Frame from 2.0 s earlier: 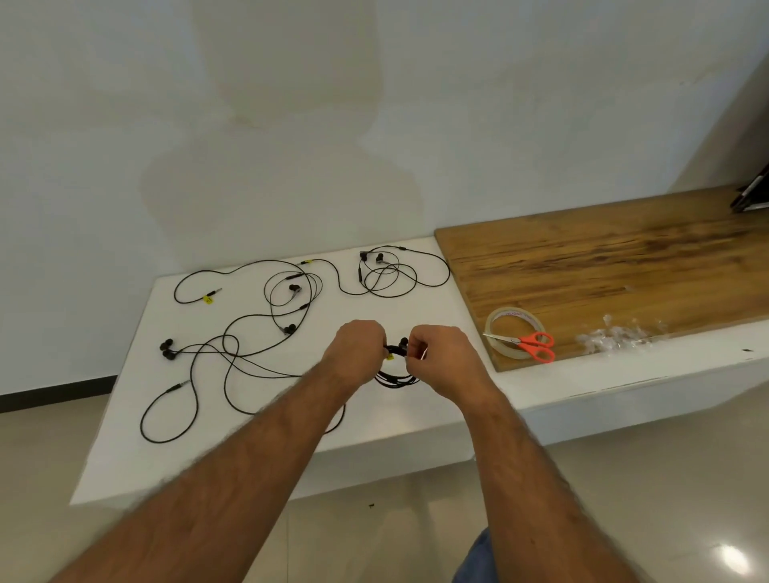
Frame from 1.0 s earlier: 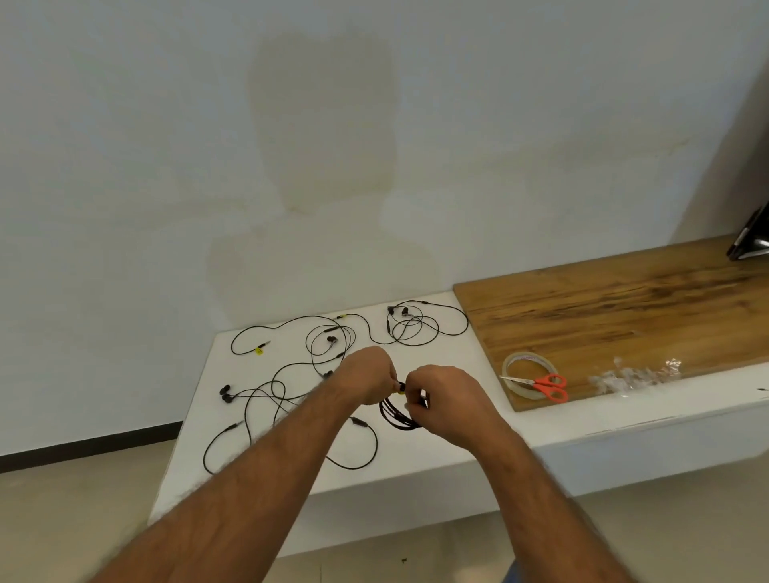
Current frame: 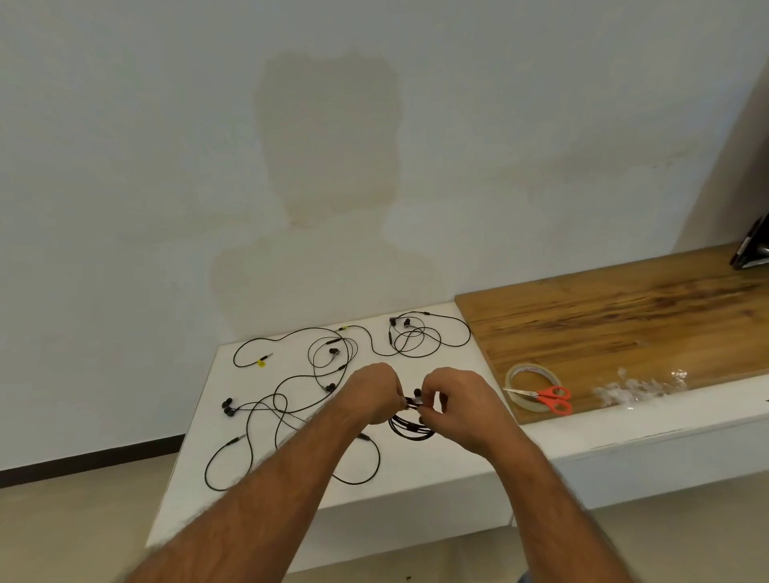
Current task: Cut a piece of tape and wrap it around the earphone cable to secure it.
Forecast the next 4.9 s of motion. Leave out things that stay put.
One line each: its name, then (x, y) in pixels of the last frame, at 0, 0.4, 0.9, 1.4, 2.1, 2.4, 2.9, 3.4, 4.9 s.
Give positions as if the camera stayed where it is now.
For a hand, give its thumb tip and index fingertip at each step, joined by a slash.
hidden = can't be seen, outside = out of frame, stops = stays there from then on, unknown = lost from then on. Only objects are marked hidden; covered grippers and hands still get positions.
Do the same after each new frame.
coiled black earphones with yellow tag: (411, 420) (412, 423) (412, 424) (414, 419) (411, 422) (410, 421) (412, 418) (409, 422) (404, 465)
left hand: (404, 396)/(401, 399) (405, 398)/(397, 404) (406, 396)/(397, 402) (398, 393)/(402, 405) (399, 392)/(402, 410) (409, 390)/(407, 405) (406, 382)/(403, 408) (405, 393)/(394, 410) (415, 439)/(415, 439)
right hand: (420, 409)/(425, 409) (420, 412)/(421, 414) (424, 408)/(417, 410) (418, 395)/(421, 400) (418, 403)/(414, 405) (418, 403)/(417, 403) (418, 397)/(424, 403) (413, 401)/(418, 407) (419, 436)/(419, 433)

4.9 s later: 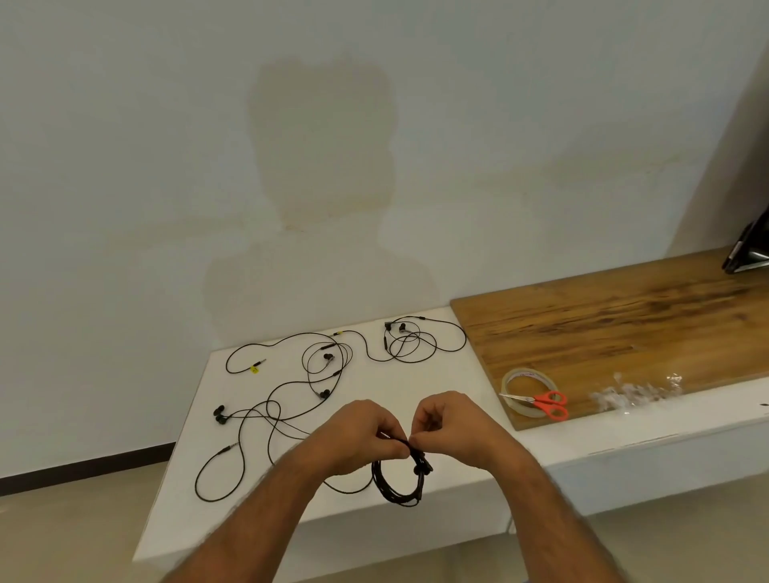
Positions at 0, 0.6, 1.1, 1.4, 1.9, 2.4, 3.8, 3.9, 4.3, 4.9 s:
coiled black earphones with yellow tag: (400, 474) (408, 478) (414, 469) (420, 463) (423, 470) (414, 455) (409, 449) (410, 452) (407, 453) (415, 450)
left hand: (411, 447)/(410, 447) (425, 444)/(429, 442) (425, 438)/(413, 441) (415, 427)/(426, 418) (427, 438)/(425, 439) (416, 423)/(413, 436) (402, 423)/(407, 435) (405, 423)/(410, 435) (400, 424)/(404, 440) (407, 418)/(414, 432)
right hand: (415, 444)/(415, 441) (427, 446)/(423, 446) (427, 438)/(428, 444) (425, 432)/(422, 439) (426, 438)/(421, 450) (418, 425)/(414, 424) (408, 427)/(407, 427) (413, 430)/(410, 429) (407, 429)/(404, 424) (412, 424)/(410, 424)

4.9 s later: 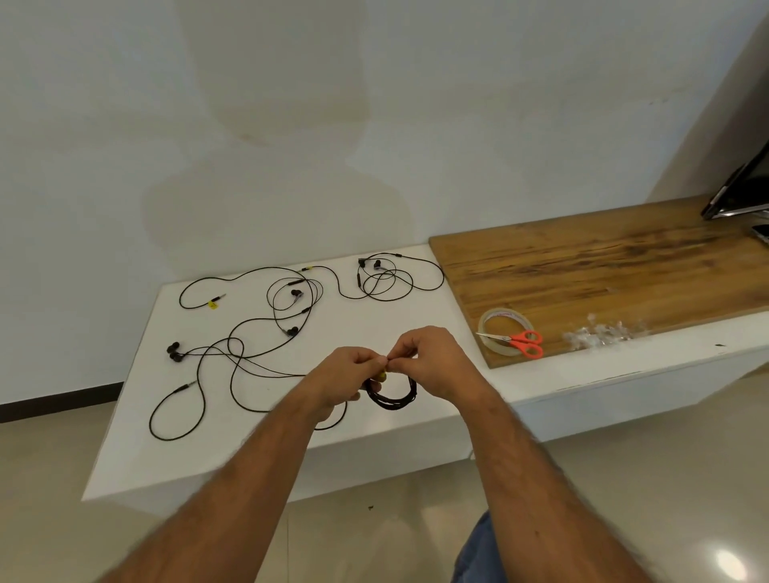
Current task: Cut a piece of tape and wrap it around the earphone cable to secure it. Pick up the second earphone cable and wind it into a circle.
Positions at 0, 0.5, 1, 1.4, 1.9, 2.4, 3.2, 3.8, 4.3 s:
coiled black earphones with yellow tag: (392, 387) (416, 379) (420, 372) stops
black wired earphones: (229, 375) (229, 375) (229, 375) (229, 375) (229, 375) (229, 375) (260, 400) (279, 417) (279, 360)
left hand: (384, 356)/(390, 370) (410, 361)/(414, 359) (417, 350)/(420, 348) (416, 353)/(412, 337) (365, 351)/(360, 334) (307, 367)/(308, 350) (252, 396)/(252, 396) (255, 426)/(262, 417) (271, 340)/(274, 327)
right hand: (388, 362)/(387, 362) (421, 359)/(417, 357) (429, 351)/(422, 348) (424, 354)/(420, 343) (403, 346)/(406, 334) (335, 379)/(338, 366) (337, 396)/(329, 394) (329, 401)/(316, 402) (311, 305)/(289, 309)

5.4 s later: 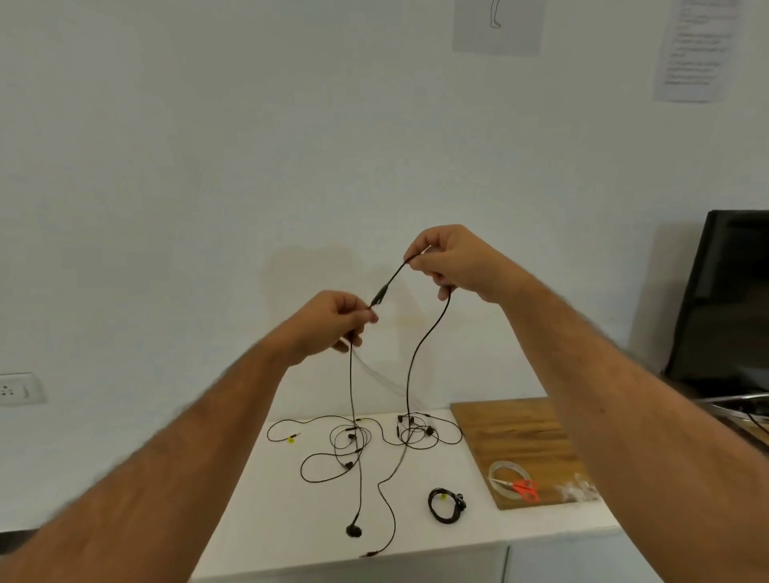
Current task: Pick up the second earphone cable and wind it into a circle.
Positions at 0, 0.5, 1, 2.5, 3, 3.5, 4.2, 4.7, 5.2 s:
black wired earphones: (384, 292) (375, 267) (411, 262) (469, 260) (429, 304) (444, 251) (422, 276) (408, 266) (410, 327)
left hand: (369, 315)/(375, 324) (384, 287)/(394, 292) (405, 283)/(399, 286) (377, 294)/(380, 315) (417, 297)/(419, 319) (386, 292)/(401, 319) (392, 302)/(408, 333) (405, 301)/(428, 322) (405, 263)/(423, 277)
right hand: (417, 265)/(409, 266) (401, 262)/(397, 266) (423, 261)/(403, 259) (497, 254)/(499, 259) (429, 317)/(412, 274) (460, 246)/(463, 253) (425, 276)/(426, 280) (410, 260)/(407, 260) (392, 302)/(389, 307)

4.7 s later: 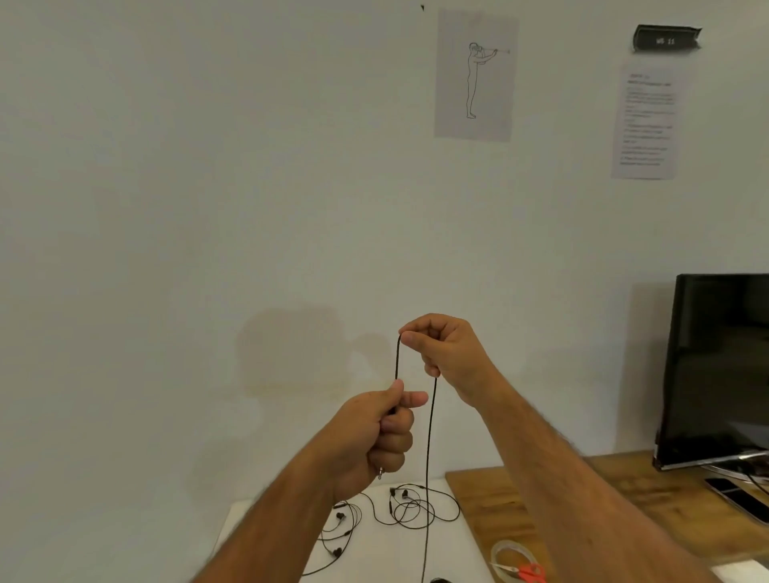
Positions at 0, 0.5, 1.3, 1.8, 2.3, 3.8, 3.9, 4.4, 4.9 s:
black wired earphones: (401, 343) (406, 406) (373, 428) (388, 398) (379, 414) (373, 438) (362, 461) (384, 541) (392, 527)
left hand: (400, 381)/(424, 403) (400, 344)/(418, 359) (359, 383)/(373, 386) (388, 386)/(407, 423) (386, 356)/(399, 371) (370, 385)/(388, 396) (360, 398)/(380, 409) (385, 499)/(409, 543) (388, 486)/(407, 512)
right hand: (403, 335)/(400, 336) (386, 378)/(384, 384) (370, 431)/(366, 441) (396, 387)/(393, 385) (375, 424)/(373, 445) (379, 479)/(366, 492) (375, 509)/(364, 516) (396, 521)/(393, 528) (395, 506)/(388, 514)

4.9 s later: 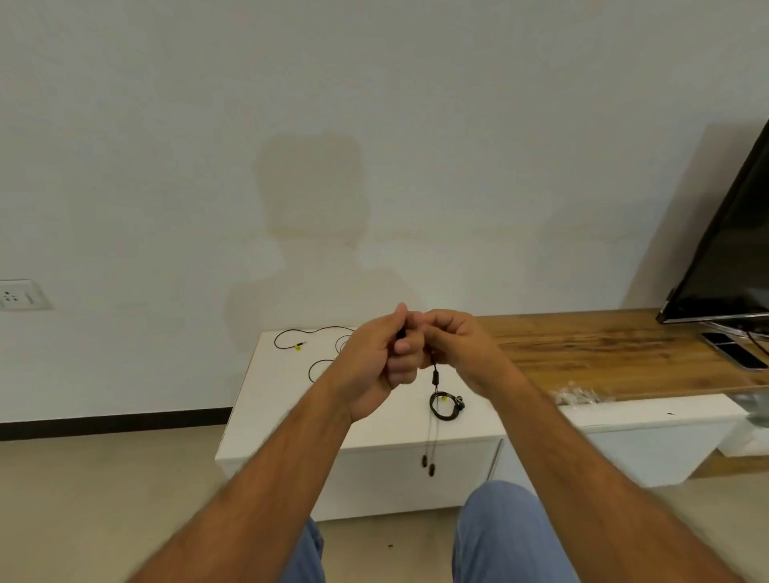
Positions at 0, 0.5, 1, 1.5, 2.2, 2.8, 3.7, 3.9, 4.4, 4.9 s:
black wired earphones: (406, 339) (379, 352) (386, 355) (404, 339) (382, 346) (407, 334) (384, 343) (387, 348) (395, 354) (382, 387)
left hand: (404, 304)/(421, 325) (373, 281)/(395, 284) (396, 321)/(410, 354) (409, 295)/(416, 316) (390, 310)/(394, 332) (416, 310)/(412, 343) (376, 312)/(373, 338) (380, 317)/(379, 342) (376, 323)/(396, 349) (374, 379)/(375, 381)
right hand: (409, 323)/(402, 330) (380, 370)/(367, 362) (416, 325)/(412, 332) (404, 321)/(405, 336) (392, 362)/(394, 379) (427, 311)/(417, 313) (396, 338)/(380, 339) (401, 336)/(384, 344) (406, 340)/(396, 346) (392, 375)/(387, 381)

